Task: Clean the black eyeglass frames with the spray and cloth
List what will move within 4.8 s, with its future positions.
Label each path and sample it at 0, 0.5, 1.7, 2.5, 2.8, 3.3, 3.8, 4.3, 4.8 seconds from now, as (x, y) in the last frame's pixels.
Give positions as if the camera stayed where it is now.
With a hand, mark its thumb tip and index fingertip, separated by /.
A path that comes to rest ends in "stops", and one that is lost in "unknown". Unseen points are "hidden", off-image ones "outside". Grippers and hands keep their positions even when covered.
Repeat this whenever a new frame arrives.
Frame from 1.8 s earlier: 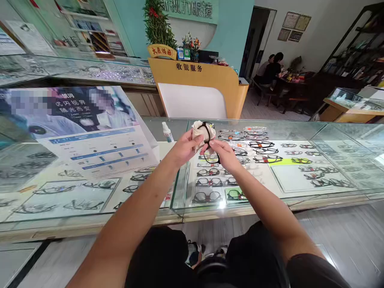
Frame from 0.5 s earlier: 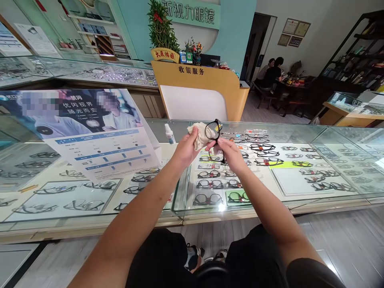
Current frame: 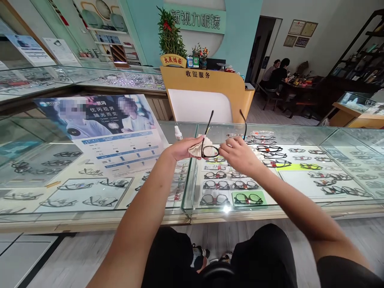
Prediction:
black eyeglass frames: (220, 150) (213, 150) (240, 122) (222, 132) stops
cream cleaning cloth: (201, 148) hidden (212, 136) (214, 145) stops
right hand: (225, 152)/(222, 155) (222, 153)/(219, 156) (238, 123)/(229, 130) (222, 133)/(213, 137) (220, 134)/(212, 144) (222, 132)/(214, 138) (223, 132)/(215, 138) (222, 134)/(213, 142) (222, 133)/(212, 136)

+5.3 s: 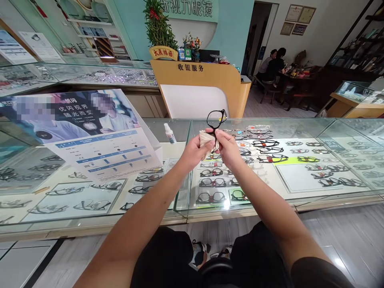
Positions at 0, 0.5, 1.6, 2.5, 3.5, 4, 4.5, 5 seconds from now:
black eyeglass frames: (215, 128) (224, 124) (185, 164) (206, 144) (218, 129) (236, 116) (228, 122) (210, 116)
cream cleaning cloth: (207, 141) (201, 136) hidden (197, 134) (194, 134) (200, 147) hidden hidden
left hand: (216, 141)/(214, 134) (199, 125)/(205, 132) unknown
right hand: (214, 129)/(206, 134) (223, 124)/(216, 126) (197, 161)/(188, 164) (204, 141)/(205, 148) (218, 126)/(218, 133) (239, 117)/(235, 120) (231, 123)/(227, 124) (234, 124)/(235, 120)

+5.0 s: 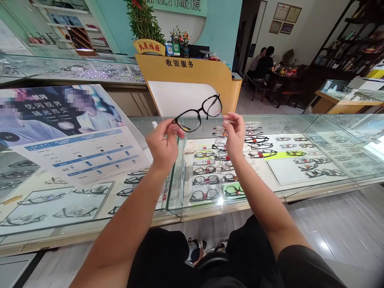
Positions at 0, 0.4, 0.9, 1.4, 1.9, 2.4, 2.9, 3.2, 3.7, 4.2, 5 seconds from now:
black eyeglass frames: (200, 113) (203, 121) (197, 121) (196, 121) (198, 118) (201, 119) stops
left hand: (175, 124)/(180, 126) (176, 122)/(181, 128) (171, 122)/(170, 119) (174, 121)/(171, 118) (183, 126)/(175, 115) (191, 129)/(178, 116) (194, 130)/(177, 117) (195, 131)/(178, 118) (196, 132)/(178, 118) (193, 130)/(179, 116) (192, 129)/(181, 117)
right hand: (224, 121)/(225, 117) (225, 122)/(221, 115) (221, 126)/(221, 120) (219, 127)/(220, 121) (211, 129)/(219, 117) stops

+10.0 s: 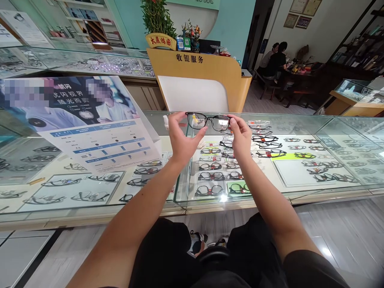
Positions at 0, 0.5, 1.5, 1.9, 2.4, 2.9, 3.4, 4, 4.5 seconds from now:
black eyeglass frames: (209, 122) (210, 123) (211, 128) (212, 130) (217, 123) (209, 121) (221, 120) (238, 117) (238, 120)
left hand: (206, 128)/(185, 113) (208, 129)/(190, 114) (211, 136)/(200, 112) (211, 136)/(198, 112) (206, 130)/(200, 122) (209, 130)/(207, 129) (214, 122)/(210, 122) (233, 118)/(231, 118) (235, 120)/(232, 119)
right hand: (231, 119)/(226, 116) (232, 118)/(226, 117) (216, 130)/(213, 134) (215, 131)/(213, 136) (220, 125)/(216, 129) (210, 133)/(207, 130) (219, 126)/(212, 127) (217, 125)/(222, 143) (209, 127)/(216, 145)

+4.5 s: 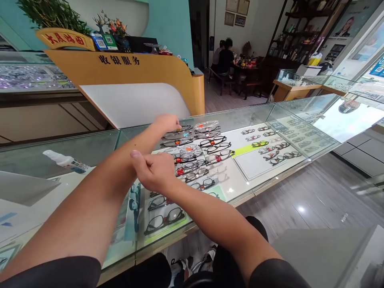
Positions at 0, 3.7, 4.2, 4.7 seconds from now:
black eyeglass frames: (182, 129) (177, 137) stops
left hand: (181, 129)/(177, 128) (130, 214)/(132, 192) stops

